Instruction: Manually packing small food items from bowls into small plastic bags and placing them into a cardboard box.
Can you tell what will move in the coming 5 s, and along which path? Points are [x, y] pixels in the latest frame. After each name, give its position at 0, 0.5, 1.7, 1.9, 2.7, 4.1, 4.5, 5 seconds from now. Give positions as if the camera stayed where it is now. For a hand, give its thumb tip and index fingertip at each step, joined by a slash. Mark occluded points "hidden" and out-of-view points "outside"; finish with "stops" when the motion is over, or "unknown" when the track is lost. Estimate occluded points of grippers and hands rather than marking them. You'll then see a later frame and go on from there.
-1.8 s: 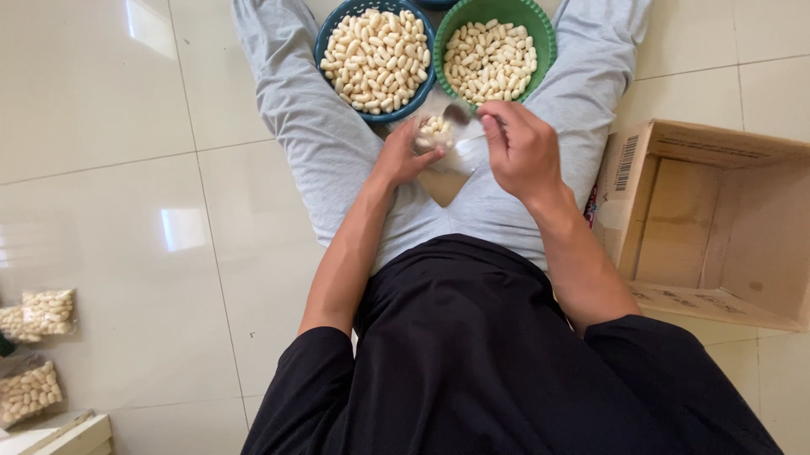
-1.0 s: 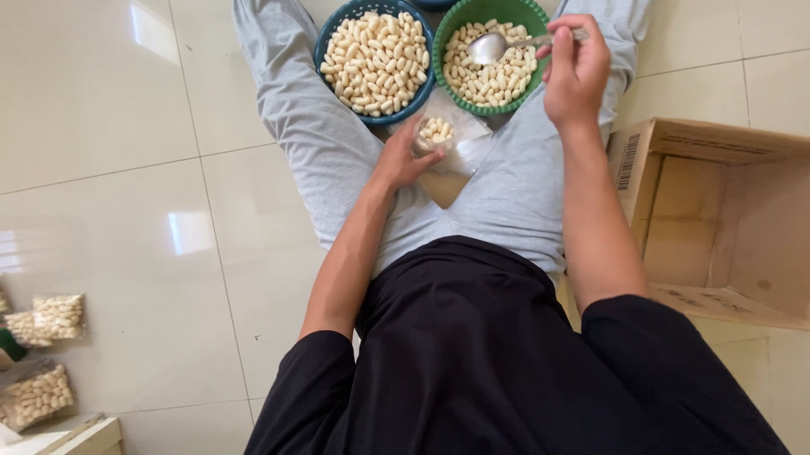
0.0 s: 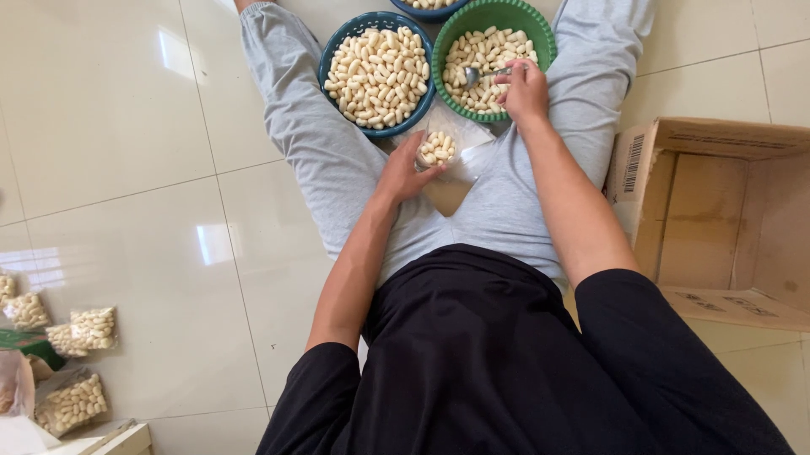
metal spoon: [491, 73] [492, 71] [484, 76] [485, 75] [513, 84] [441, 143] stops
right hand: [517, 66]/[504, 64] [528, 64]/[514, 61] [512, 69]/[499, 67] [517, 68]/[503, 66] [572, 65]/[545, 69] [437, 130]/[434, 129] [442, 130]/[442, 130] [444, 131]/[445, 133]

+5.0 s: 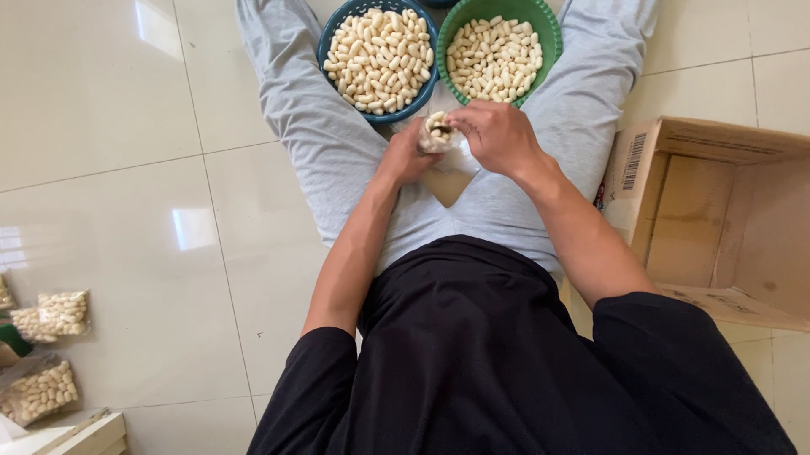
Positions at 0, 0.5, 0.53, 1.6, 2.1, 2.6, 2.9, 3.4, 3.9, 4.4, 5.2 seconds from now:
metal spoon: [449, 126] [453, 130] [454, 130] [516, 51] [495, 65] [494, 61] [502, 71] [498, 106] [513, 63] [494, 68] [492, 60]
right hand: [451, 120]/[451, 122] [454, 121]/[455, 129] [458, 118]/[458, 126] [545, 48]/[533, 39] [525, 63]/[512, 57] [531, 62]/[515, 55] [552, 71]/[532, 64] [551, 105]/[527, 102] [533, 62]/[521, 54] [525, 69]/[513, 60] [534, 64]/[518, 56]

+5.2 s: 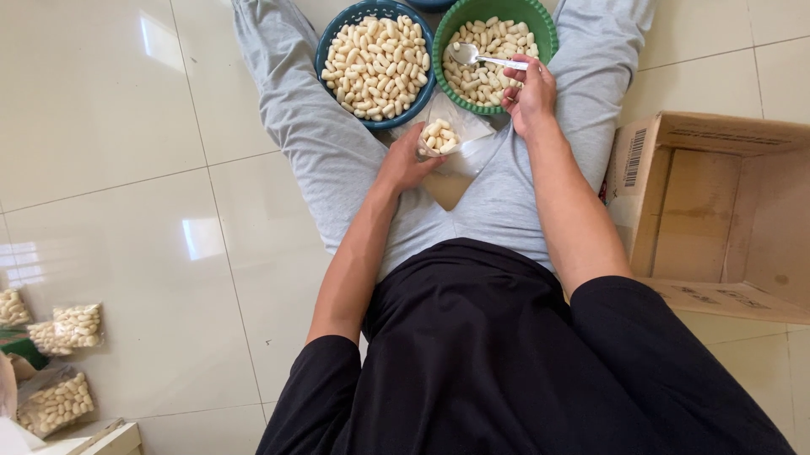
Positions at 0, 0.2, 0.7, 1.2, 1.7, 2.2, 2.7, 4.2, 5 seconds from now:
metal spoon: [490, 59] [496, 58] [488, 73] [485, 71] [483, 78] [484, 79] [499, 73] [510, 54] [488, 64]
right hand: [532, 62]/[516, 54] [532, 63]/[519, 54] [511, 70]/[497, 65] [515, 71]/[501, 63] [510, 83]/[498, 73] [517, 82]/[504, 72] [545, 73]/[528, 67] [528, 63]/[521, 50] [518, 69]/[509, 59]

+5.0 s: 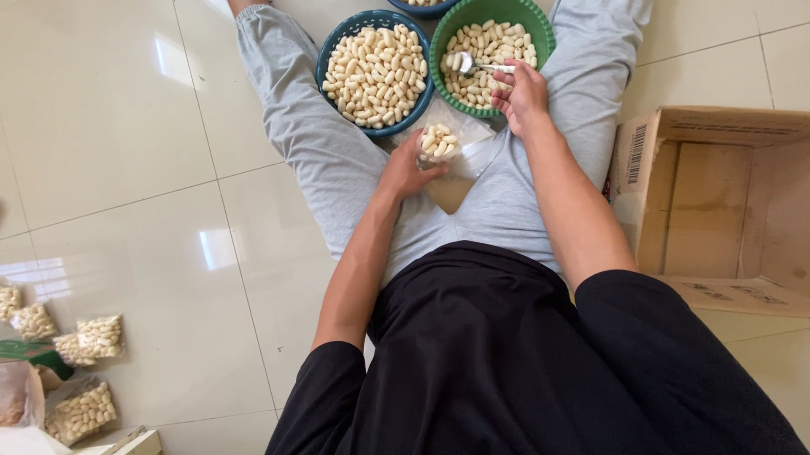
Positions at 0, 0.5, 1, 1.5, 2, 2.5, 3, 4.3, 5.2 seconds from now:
metal spoon: [485, 66] [487, 71] [518, 83] [532, 78] [506, 53] [490, 64] [484, 65] [458, 134] [492, 100]
right hand: [515, 69]/[505, 60] [525, 71]/[513, 63] [583, 82]/[557, 74] [597, 78]/[574, 69] [525, 55]/[514, 48] [521, 66]/[508, 57] [519, 67]/[506, 59] [481, 122]/[468, 124] [531, 86]/[515, 82]

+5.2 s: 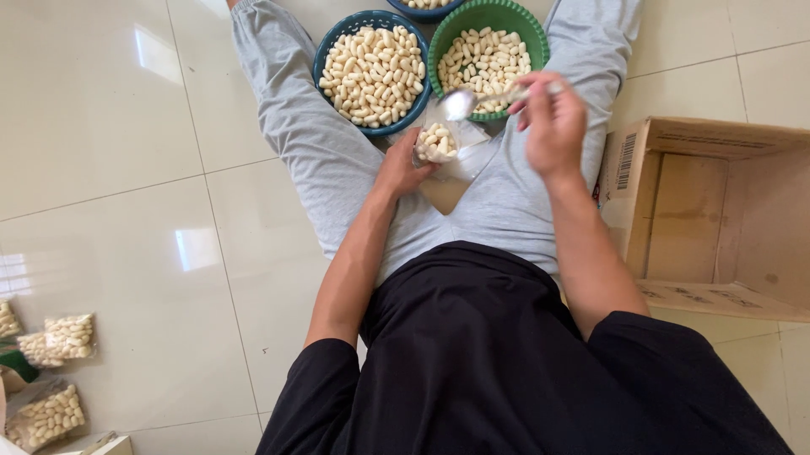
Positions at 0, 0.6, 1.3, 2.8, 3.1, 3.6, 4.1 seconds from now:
metal spoon: [494, 97] [491, 70] [479, 81] [503, 121] [467, 129] [458, 134] [510, 45]
right hand: [532, 85]/[517, 80] [506, 75]/[497, 66] [502, 85]/[491, 76] [559, 110]/[530, 110] [492, 117]/[479, 121] [468, 114]/[465, 130] [549, 33]/[532, 31]

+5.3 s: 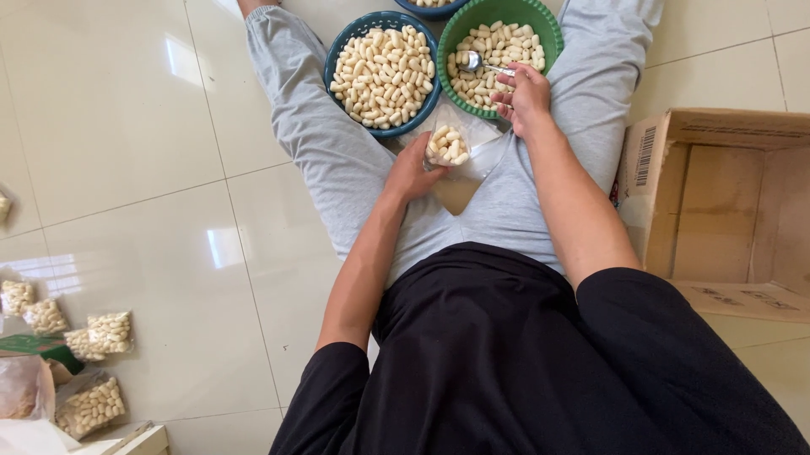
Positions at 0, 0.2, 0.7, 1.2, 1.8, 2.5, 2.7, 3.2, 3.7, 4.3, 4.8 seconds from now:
metal spoon: [491, 67] [491, 66] [509, 75] [503, 116] [506, 46] [494, 61] [492, 65] [495, 63] [510, 92] [502, 81] [499, 68]
right hand: [517, 74]/[508, 63] [519, 72]/[511, 62] [554, 76]/[538, 68] [557, 109]/[536, 108] [537, 49]/[522, 38] [524, 63]/[511, 56] [525, 69]/[512, 59] [530, 66]/[518, 57] [570, 84]/[543, 82] [554, 78]/[530, 73] [519, 71]/[514, 61]

